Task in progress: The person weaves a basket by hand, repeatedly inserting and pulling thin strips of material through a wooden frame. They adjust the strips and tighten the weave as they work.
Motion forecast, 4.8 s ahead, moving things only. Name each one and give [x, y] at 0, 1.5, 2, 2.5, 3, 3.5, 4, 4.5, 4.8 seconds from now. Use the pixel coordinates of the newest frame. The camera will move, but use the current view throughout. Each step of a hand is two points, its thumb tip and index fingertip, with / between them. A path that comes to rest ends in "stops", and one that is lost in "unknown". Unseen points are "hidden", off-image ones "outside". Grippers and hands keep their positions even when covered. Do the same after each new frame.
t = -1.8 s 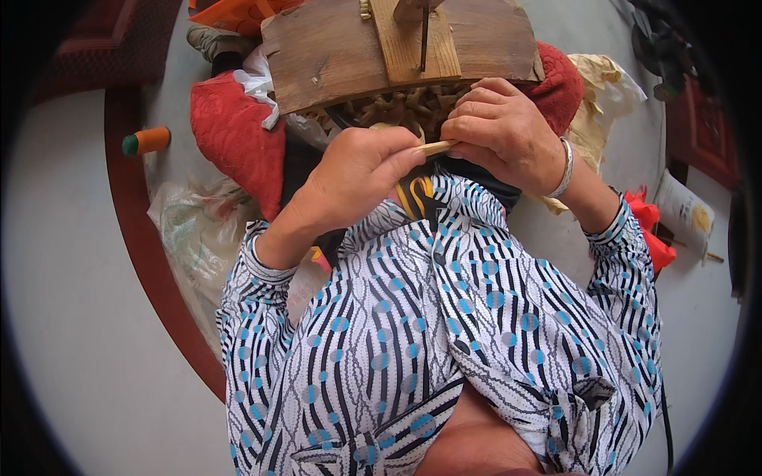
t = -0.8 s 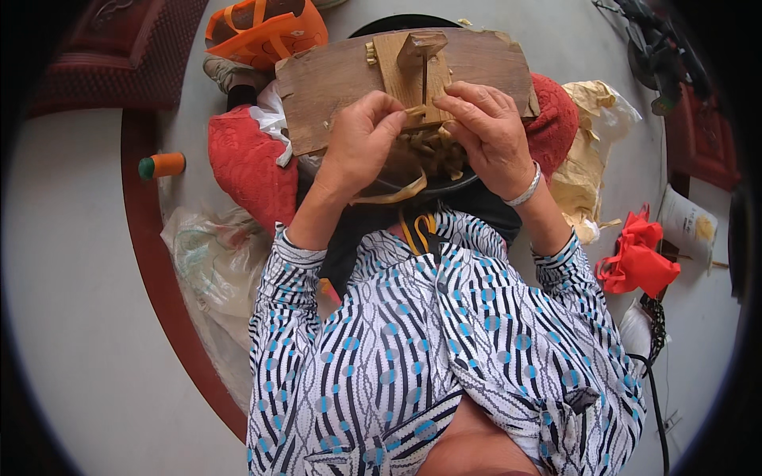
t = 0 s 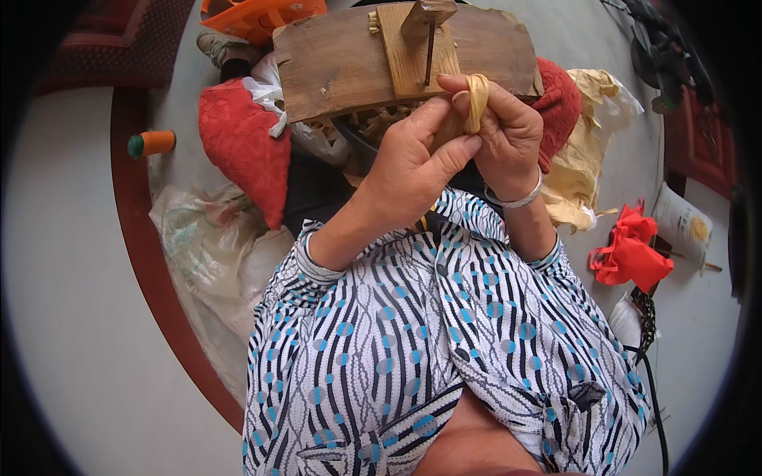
bundle of pale yellow strips: [475, 102] [435, 140] [438, 143] [443, 134] [435, 126] [441, 137] [444, 112] [432, 53] [400, 70]
left hand: [477, 140]/[478, 116] [417, 154]/[421, 139] [440, 157]/[441, 126] [426, 147]/[439, 159] [413, 140]/[414, 127] [432, 145]/[431, 136] [421, 116]/[422, 111] [410, 47]/[412, 52] [390, 71]/[385, 75]
right hand: [465, 97]/[451, 75] [431, 142]/[434, 142] [437, 142]/[422, 140] [467, 100]/[454, 102] [451, 132]/[445, 116] [450, 147]/[449, 134] [470, 108]/[458, 100] [461, 46]/[455, 42] [459, 85]/[457, 74]

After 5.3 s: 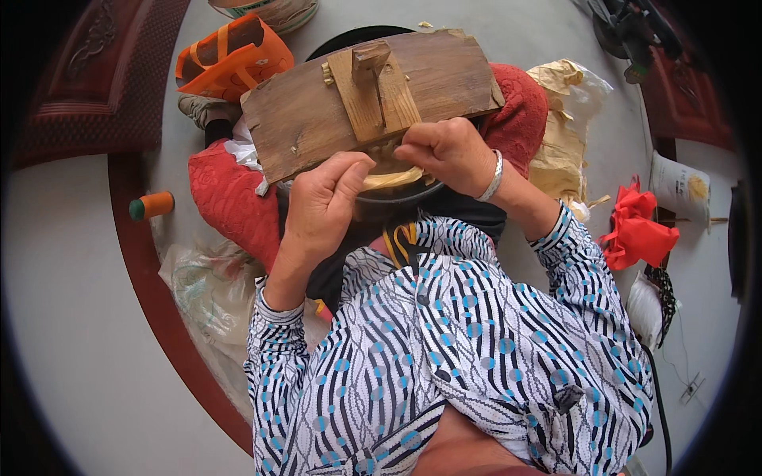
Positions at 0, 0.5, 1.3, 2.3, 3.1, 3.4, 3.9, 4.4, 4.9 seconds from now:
bundle of pale yellow strips: [391, 180] [418, 135] [405, 175] [400, 171] [397, 164] [403, 172] [394, 177] [405, 154] [379, 103]
left hand: [363, 163]/[370, 162] [426, 167]/[428, 139] [407, 187]/[403, 153] [388, 178]/[387, 165] [415, 189]/[411, 184] [408, 189]/[408, 182] [383, 179]/[388, 184] [386, 157]/[394, 154] [365, 101]/[365, 102]
right hand: [403, 153]/[412, 148] [411, 132]/[396, 117] [408, 169]/[388, 171] [413, 167]/[402, 143] [415, 160]/[403, 150] [419, 173]/[401, 159] [412, 184]/[396, 159] [426, 151]/[417, 145] [407, 98]/[402, 92]

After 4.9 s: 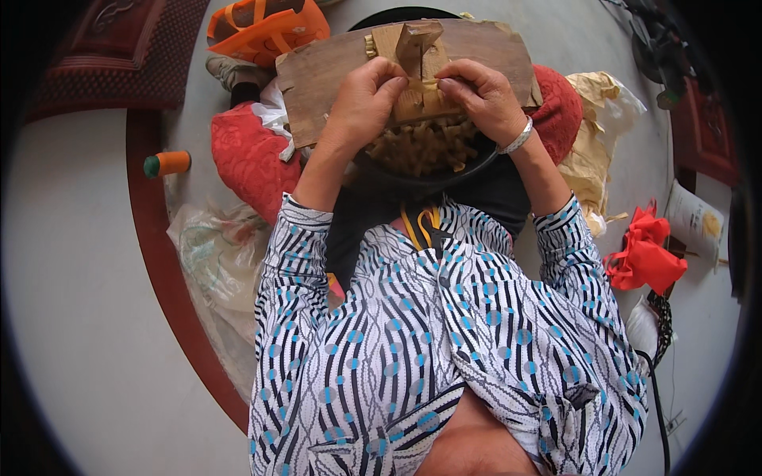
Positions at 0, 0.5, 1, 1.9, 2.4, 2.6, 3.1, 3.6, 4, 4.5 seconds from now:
bundle of pale yellow strips: [417, 83] [424, 129] [473, 168] [430, 160] [426, 145] [439, 153] [437, 163] [439, 180] [428, 94] [394, 79]
left hand: [404, 79]/[403, 80] [434, 129]/[442, 138] [423, 128]/[446, 141] [422, 168]/[426, 140] [419, 143]/[416, 140] [413, 164]/[424, 178] [418, 173]/[415, 161] [435, 183]/[432, 201] [402, 101]/[410, 99] [380, 75]/[373, 74]
right hand: [445, 83]/[442, 76] [425, 126]/[431, 115] [455, 164]/[423, 159] [428, 155]/[405, 161] [426, 159]/[420, 149] [458, 130]/[449, 124] [451, 174]/[457, 167] [460, 186]/[456, 173] [461, 89]/[455, 82] [450, 91]/[445, 81]

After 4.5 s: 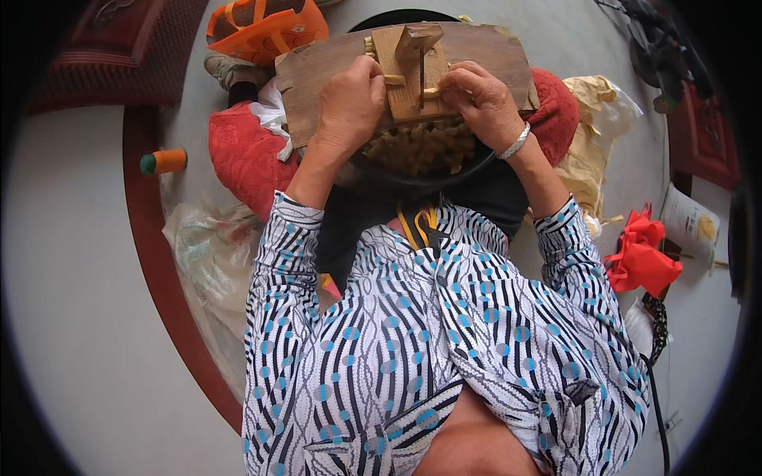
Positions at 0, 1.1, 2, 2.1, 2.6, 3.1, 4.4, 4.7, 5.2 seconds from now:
bundle of pale yellow strips: [393, 80] [445, 128] [425, 148] [425, 146] [426, 160] [431, 174] [449, 143] [418, 208] [433, 134]
short knotted yellow strip piece: [435, 92] [451, 95] [451, 95] [451, 95] [451, 95] [451, 95] hidden hidden hidden
left hand: [379, 75]/[372, 75] [451, 153]/[456, 139] [426, 154]/[419, 140] [423, 150]/[420, 146] [408, 173]/[407, 164] [420, 178]/[420, 185] [440, 143]/[454, 143] [411, 134]/[409, 145] [440, 162]/[443, 152]
right hand: [448, 93]/[444, 83] [442, 127]/[432, 110] [428, 158]/[418, 152] [433, 155]/[425, 147] [444, 163]/[443, 144] [444, 183]/[441, 168] [432, 107]/[446, 110] [419, 210]/[413, 211] [430, 136]/[420, 121]

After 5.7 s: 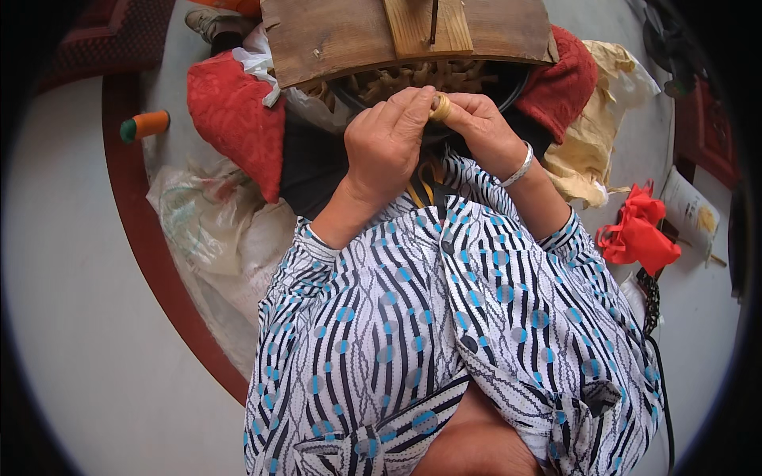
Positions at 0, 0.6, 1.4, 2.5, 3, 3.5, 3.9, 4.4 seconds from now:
bundle of pale yellow strips: [439, 108] [441, 96] [438, 100] [431, 21] [427, 58] [423, 136] [451, 78] [441, 104]
left hand: [420, 114]/[431, 89] [446, 106]/[435, 93] [415, 116]/[414, 104] [414, 10]/[412, 20] [430, 52]/[432, 61] [427, 76]/[418, 91] [456, 98]/[464, 96] [426, 116]/[428, 97]
right hand: [436, 101]/[414, 106] [442, 108]/[436, 95] [453, 107]/[451, 92] [465, 18]/[464, 12] [433, 51]/[441, 38] [421, 138]/[421, 148] [446, 73]/[426, 54] [438, 101]/[438, 102]

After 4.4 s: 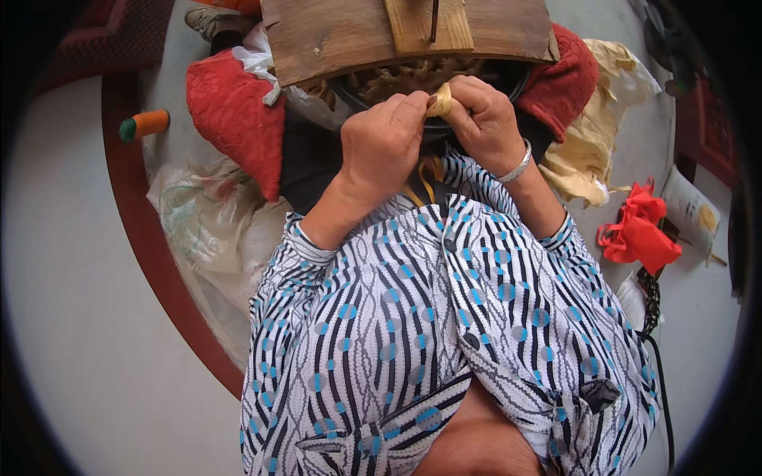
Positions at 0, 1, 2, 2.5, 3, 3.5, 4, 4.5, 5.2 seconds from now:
bundle of pale yellow strips: [439, 102] [398, 119] [445, 128] [438, 72] [439, 34] [423, 23] [379, 102] [400, 97] [386, 103]
left hand: [424, 115]/[426, 96] [387, 134]/[387, 128] [432, 131]/[430, 131] [417, 84]/[417, 95] [414, 42]/[414, 57] [401, 19]/[392, 23] [347, 25]/[372, 29] [392, 105]/[385, 99] [385, 111]/[378, 101]
right hand: [437, 100]/[437, 100] [527, 70]/[515, 61] [459, 130]/[453, 121] [467, 58]/[458, 54] [469, 26]/[460, 21] [460, 18]/[458, 14] [400, 125]/[380, 95] [401, 120]/[388, 108] [400, 79]/[389, 83]

